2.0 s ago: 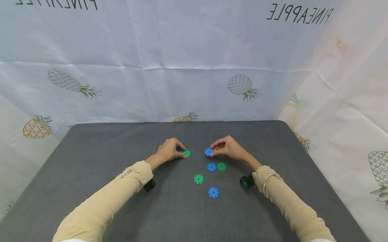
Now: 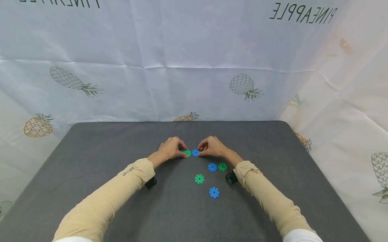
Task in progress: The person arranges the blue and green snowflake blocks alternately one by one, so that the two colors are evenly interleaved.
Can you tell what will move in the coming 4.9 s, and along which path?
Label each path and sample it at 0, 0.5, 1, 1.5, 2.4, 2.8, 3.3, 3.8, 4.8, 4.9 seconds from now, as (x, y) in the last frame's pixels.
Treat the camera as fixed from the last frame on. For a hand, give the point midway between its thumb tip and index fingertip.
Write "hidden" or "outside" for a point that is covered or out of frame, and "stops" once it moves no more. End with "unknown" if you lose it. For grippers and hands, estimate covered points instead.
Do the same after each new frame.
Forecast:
green snowflake block: (199, 179) (199, 179) (199, 179) (199, 179) (199, 179) (199, 179) (199, 179) (199, 177) (212, 156) (213, 154)
right hand: (197, 154) (197, 155) (197, 153) (210, 151) (207, 179) (200, 179) (198, 182) (198, 181) (212, 157) (213, 156)

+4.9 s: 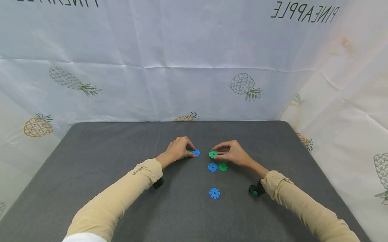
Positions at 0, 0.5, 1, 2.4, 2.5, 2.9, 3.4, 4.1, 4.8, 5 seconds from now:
green snowflake block: (213, 155) (209, 153) (206, 153) stops
left hand: (195, 155) (195, 155) (195, 155) (195, 155) (195, 155) (195, 156) (198, 152) (205, 154) stops
right hand: (214, 156) (209, 154) (207, 154) (206, 154) (206, 154) (206, 155) (207, 153) (223, 159) (219, 187) (218, 189)

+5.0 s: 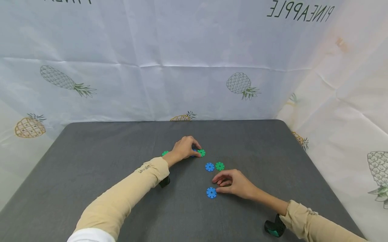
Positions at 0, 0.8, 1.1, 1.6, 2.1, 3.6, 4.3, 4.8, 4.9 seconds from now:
blue snowflake block: (212, 192) (212, 192) (211, 194) (211, 193) (215, 184) (214, 154) (212, 152) stops
right hand: (214, 189) (212, 194) (211, 196) (211, 195) (215, 185) (215, 154) (214, 153) stops

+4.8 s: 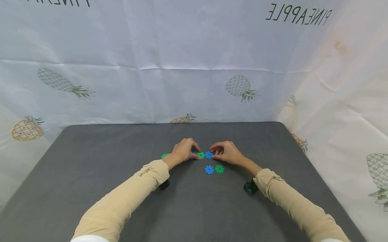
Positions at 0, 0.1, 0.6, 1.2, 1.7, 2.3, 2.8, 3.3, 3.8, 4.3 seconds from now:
green snowflake block: (219, 169) (219, 169) (219, 169) (219, 169) (219, 169) (219, 169) (220, 170) (221, 169) (225, 164) (228, 159)
left hand: (200, 157) (200, 157) (201, 157) (207, 156) stops
right hand: (211, 155) (211, 155) (210, 155) (213, 155) (223, 163) (221, 170) (220, 171) (221, 170) (227, 165) (230, 160)

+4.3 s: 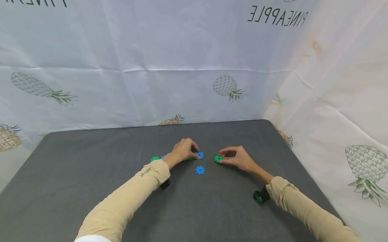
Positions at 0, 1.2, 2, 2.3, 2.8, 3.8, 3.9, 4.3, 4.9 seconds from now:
green snowflake block: (218, 159) (208, 154) stops
left hand: (200, 157) (200, 156) (200, 157) (200, 156) (200, 157) (207, 155) stops
right hand: (220, 159) (207, 155) (209, 156) (208, 156) (209, 155) (214, 162) (213, 165) (209, 172) (202, 174)

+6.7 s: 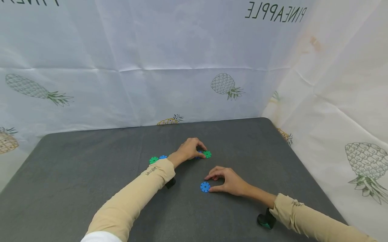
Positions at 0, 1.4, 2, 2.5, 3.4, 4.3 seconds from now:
blue snowflake block: (205, 187) (213, 175) (220, 163) (223, 159) (218, 153) (215, 153)
right hand: (206, 188) (214, 177) (222, 165) (225, 161) (219, 155) (217, 154)

